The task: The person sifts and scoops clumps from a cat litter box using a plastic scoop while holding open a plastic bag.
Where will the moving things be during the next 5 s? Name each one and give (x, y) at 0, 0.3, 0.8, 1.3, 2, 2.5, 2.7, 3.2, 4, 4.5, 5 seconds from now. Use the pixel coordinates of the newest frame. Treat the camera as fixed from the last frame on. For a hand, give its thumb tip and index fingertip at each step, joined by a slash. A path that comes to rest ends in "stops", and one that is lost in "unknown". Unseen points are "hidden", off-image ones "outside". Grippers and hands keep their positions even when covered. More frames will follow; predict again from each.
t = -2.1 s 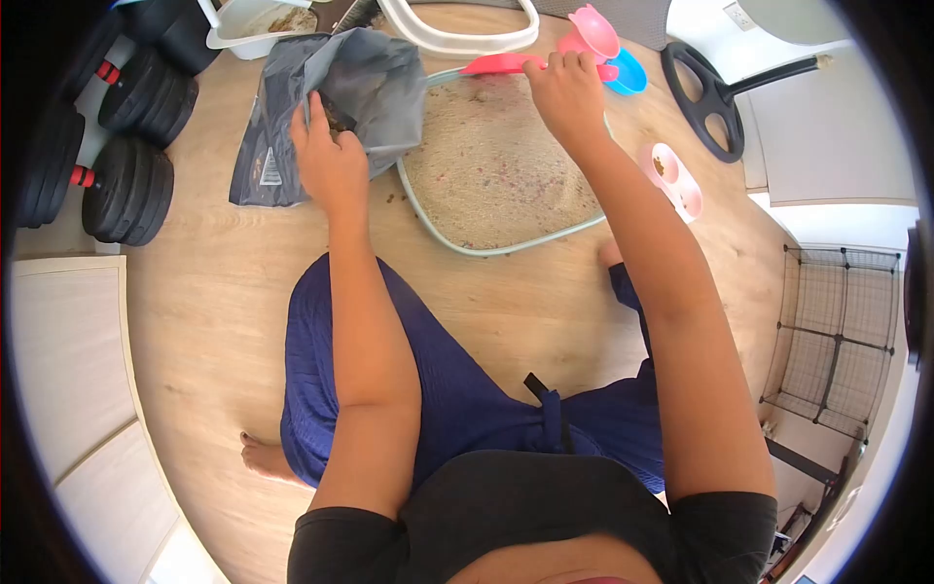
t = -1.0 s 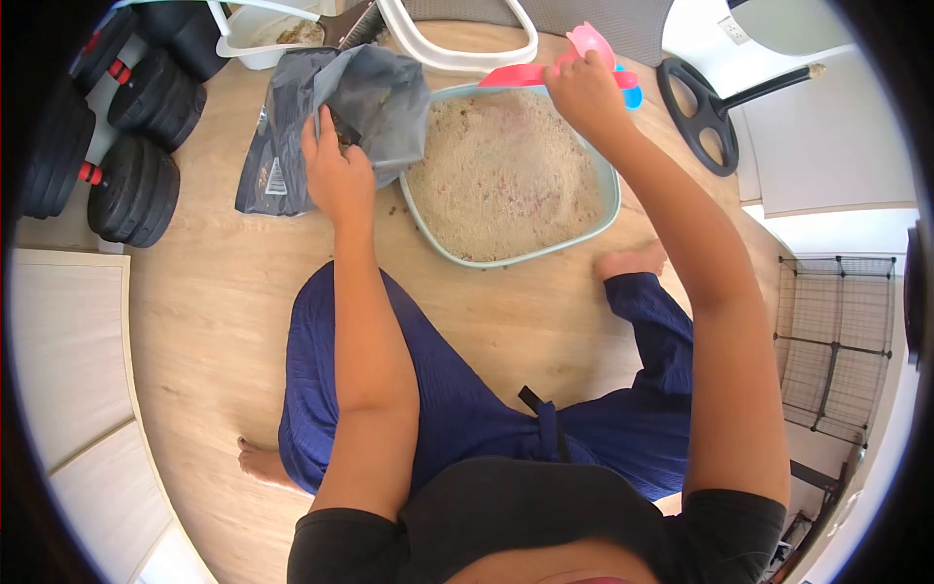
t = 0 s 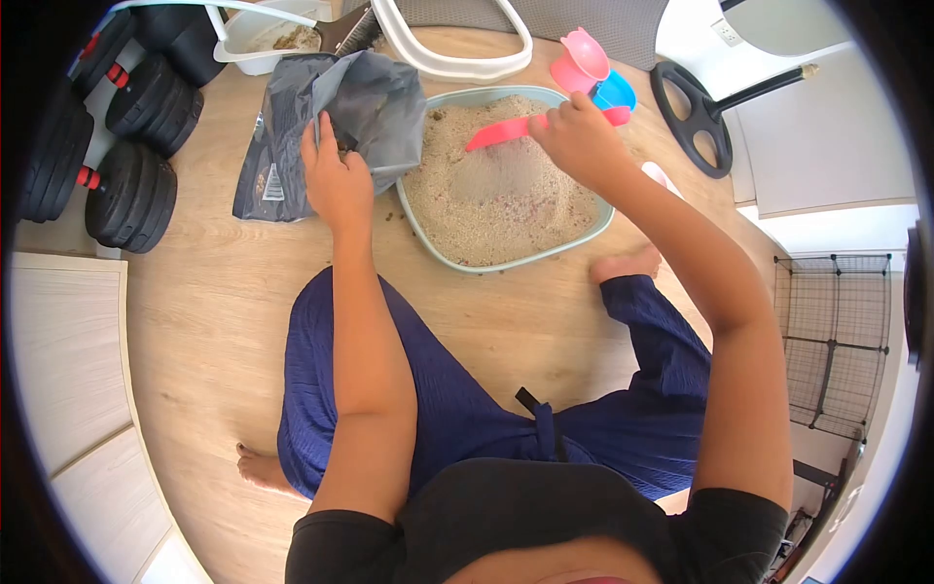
pink plastic litter scoop: (520, 128) (542, 81) (517, 92) (506, 86) (522, 101) (550, 95) (541, 106) (545, 134) (543, 140) (539, 140) (534, 152)
gray plastic bag: (336, 133) (338, 131) (343, 121) (348, 118) stops
large litter clump: hidden hidden hidden hidden hidden hidden hidden hidden (518, 131) (527, 138) (527, 149)
right hand: (553, 137)/(554, 135) (573, 92)/(569, 85) (545, 103)/(547, 101) (519, 76)/(527, 79) (540, 98)/(552, 99) (581, 96)/(583, 98) (567, 96)/(576, 99) (566, 134)/(574, 134) (562, 149)/(562, 154) (563, 147)/(562, 162) (562, 148)/(564, 164)

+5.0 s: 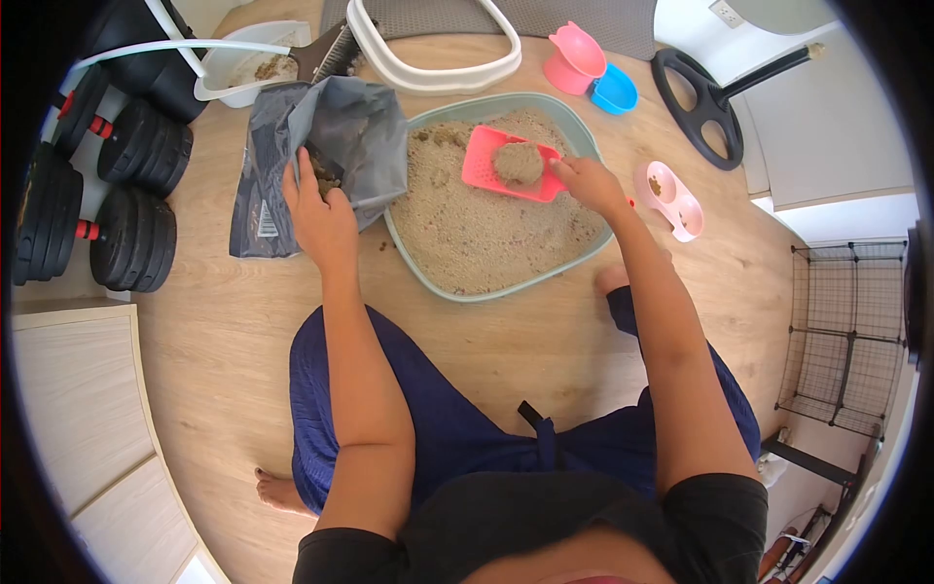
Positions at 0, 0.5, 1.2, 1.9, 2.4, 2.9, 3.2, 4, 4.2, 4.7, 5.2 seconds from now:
pink plastic litter scoop: (525, 166) (533, 163) (525, 154) (396, 109) (485, 103) (468, 129) (486, 131) (481, 142) (465, 142) (483, 146) (497, 153)
round litter clump: (442, 134) (442, 134) (442, 134) (442, 134) (442, 134) (442, 139) (458, 141) (453, 139) (433, 138) (457, 132) (497, 134)
left hand: (328, 192)/(304, 148) (326, 191)/(302, 149) (325, 192)/(303, 151) (325, 192)/(301, 152) (324, 194)/(300, 153) (327, 191)/(302, 149) (325, 191)/(300, 149) (303, 192)/(271, 156) stops
right hand: (555, 162)/(560, 177) (565, 156)/(568, 170) (558, 149)/(563, 158) (426, 112)/(434, 98) (513, 106)/(510, 92) (489, 131)/(488, 119) (504, 137)/(507, 130) (501, 123)/(502, 123) (484, 126)/(484, 126) (502, 128)/(503, 131) (518, 129)/(523, 133)

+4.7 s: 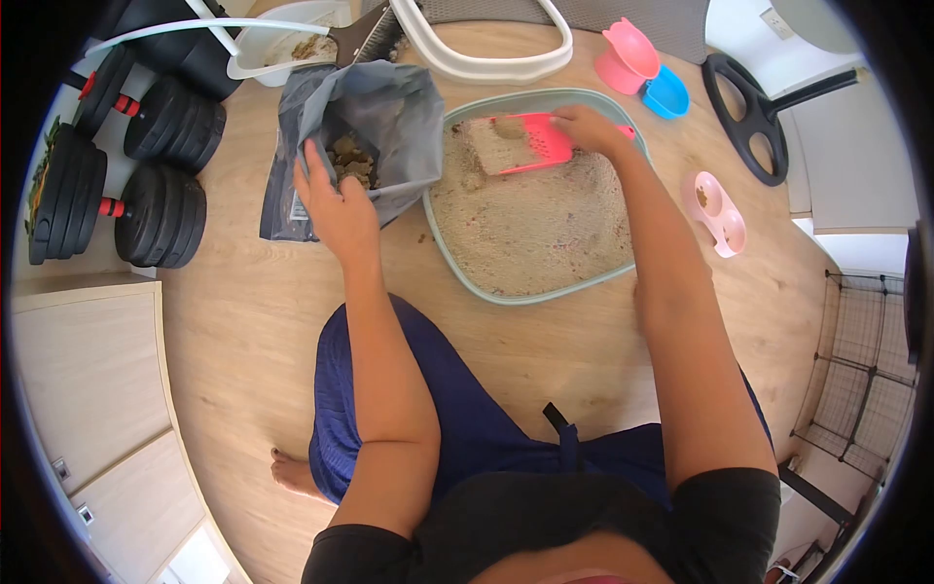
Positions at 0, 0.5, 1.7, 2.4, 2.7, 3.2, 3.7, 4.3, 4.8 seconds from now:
pink plastic litter scoop: (531, 142) (546, 150) (545, 151) (516, 137) (513, 136) (529, 139) (522, 153) (508, 157) (543, 156)
round litter clump: (508, 127) (550, 135) (555, 135) (473, 124) (468, 124) (498, 124) (514, 143) (466, 152) (525, 135)
right hand: (552, 124)/(553, 127) (570, 127)/(574, 131) (573, 135)/(573, 138) (543, 114)/(544, 115) (538, 116)/(538, 116) (545, 117)/(545, 118) (550, 132)/(554, 135) (532, 133)/(536, 140) (569, 134)/(570, 141)

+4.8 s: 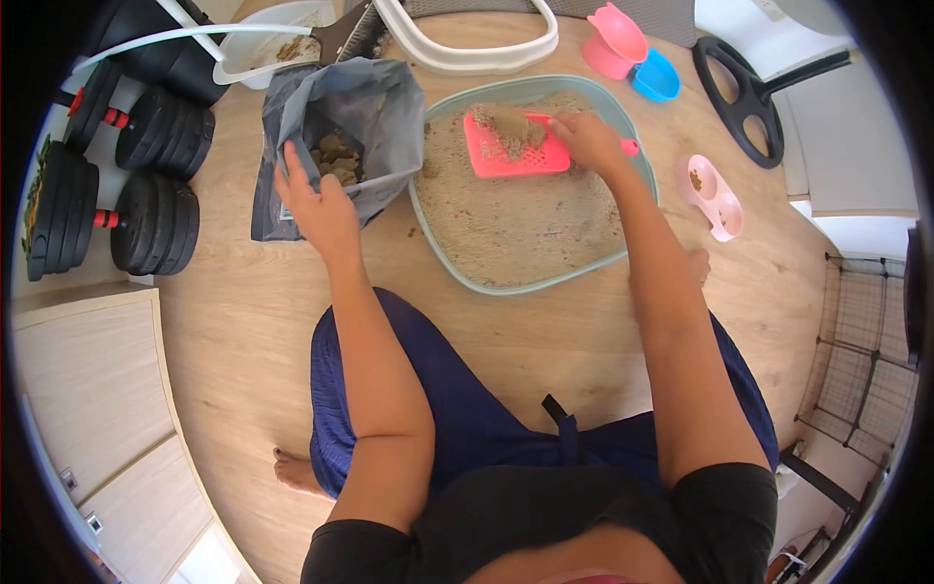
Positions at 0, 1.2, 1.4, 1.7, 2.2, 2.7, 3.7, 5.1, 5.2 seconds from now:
pink plastic litter scoop: (530, 145) (539, 126) (539, 124) (531, 130) (531, 128) (431, 96) (470, 103) (497, 135) (515, 124)
gray plastic bag: (340, 143) (338, 146) (338, 146) (338, 147) (335, 147) (327, 148) (312, 150) (318, 154) (319, 154)
round litter clump: (508, 124) (519, 120) (527, 121) (512, 138) (511, 137) (413, 112) hidden hidden hidden
right hand: (554, 121)/(557, 128) (566, 112)/(577, 114) (570, 105)/(580, 109) (560, 107)/(573, 112) (562, 104)/(574, 114) (471, 88)/(477, 77) (501, 106)/(495, 90) (536, 136)/(508, 124) (559, 123)/(533, 109)

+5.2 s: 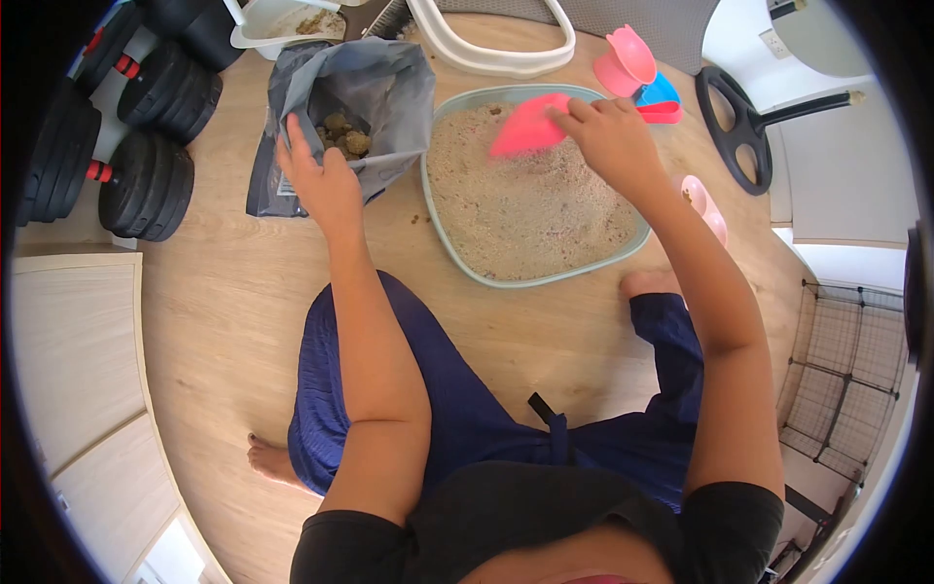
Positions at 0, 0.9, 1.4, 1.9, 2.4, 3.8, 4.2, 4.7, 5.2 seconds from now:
pink plastic litter scoop: (540, 124) (551, 99) (509, 95) (508, 87) (514, 108) (573, 139) (547, 132) (560, 134) (521, 135)
gray plastic bag: (346, 123) (353, 123) (351, 122) (350, 122) (351, 124) hidden (367, 121) stops
right hand: (581, 129)/(558, 112) (577, 79)/(580, 80) (515, 74)/(522, 78) (526, 75)/(531, 77) (517, 82)/(525, 87) (595, 117)/(599, 118) (570, 111)/(573, 114) (588, 115)/(586, 111) (549, 117)/(551, 123)

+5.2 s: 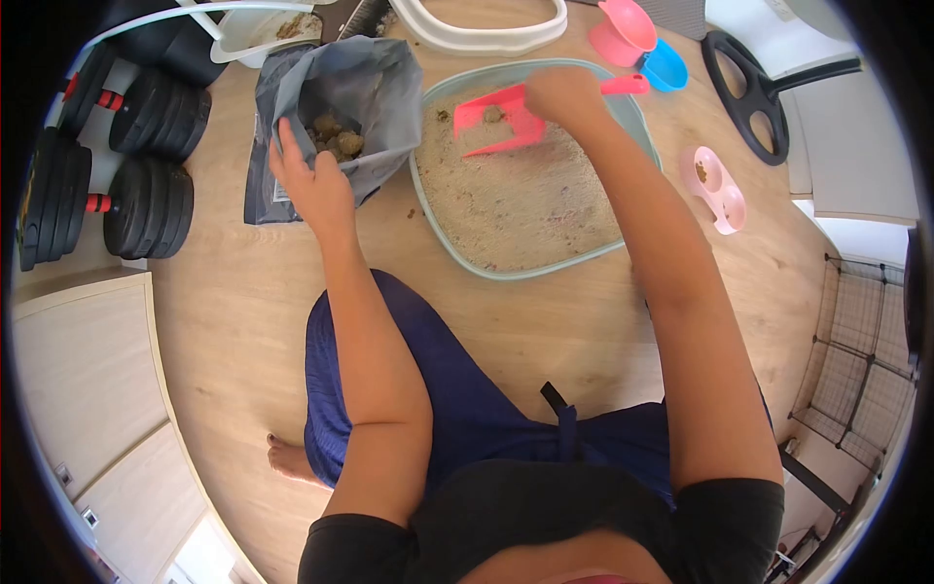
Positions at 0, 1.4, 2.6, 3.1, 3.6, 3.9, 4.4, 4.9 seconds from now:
pink plastic litter scoop: (511, 117) (548, 111) (542, 118) (534, 112) (377, 84) (403, 77) (630, 88) (604, 113)
right hand: (539, 95)/(543, 101) (579, 100)/(582, 106) (575, 99)/(590, 106) (570, 91)/(585, 99) (433, 98)/(413, 65) (476, 99)/(467, 79) (651, 95)/(656, 89) (615, 125)/(625, 118)

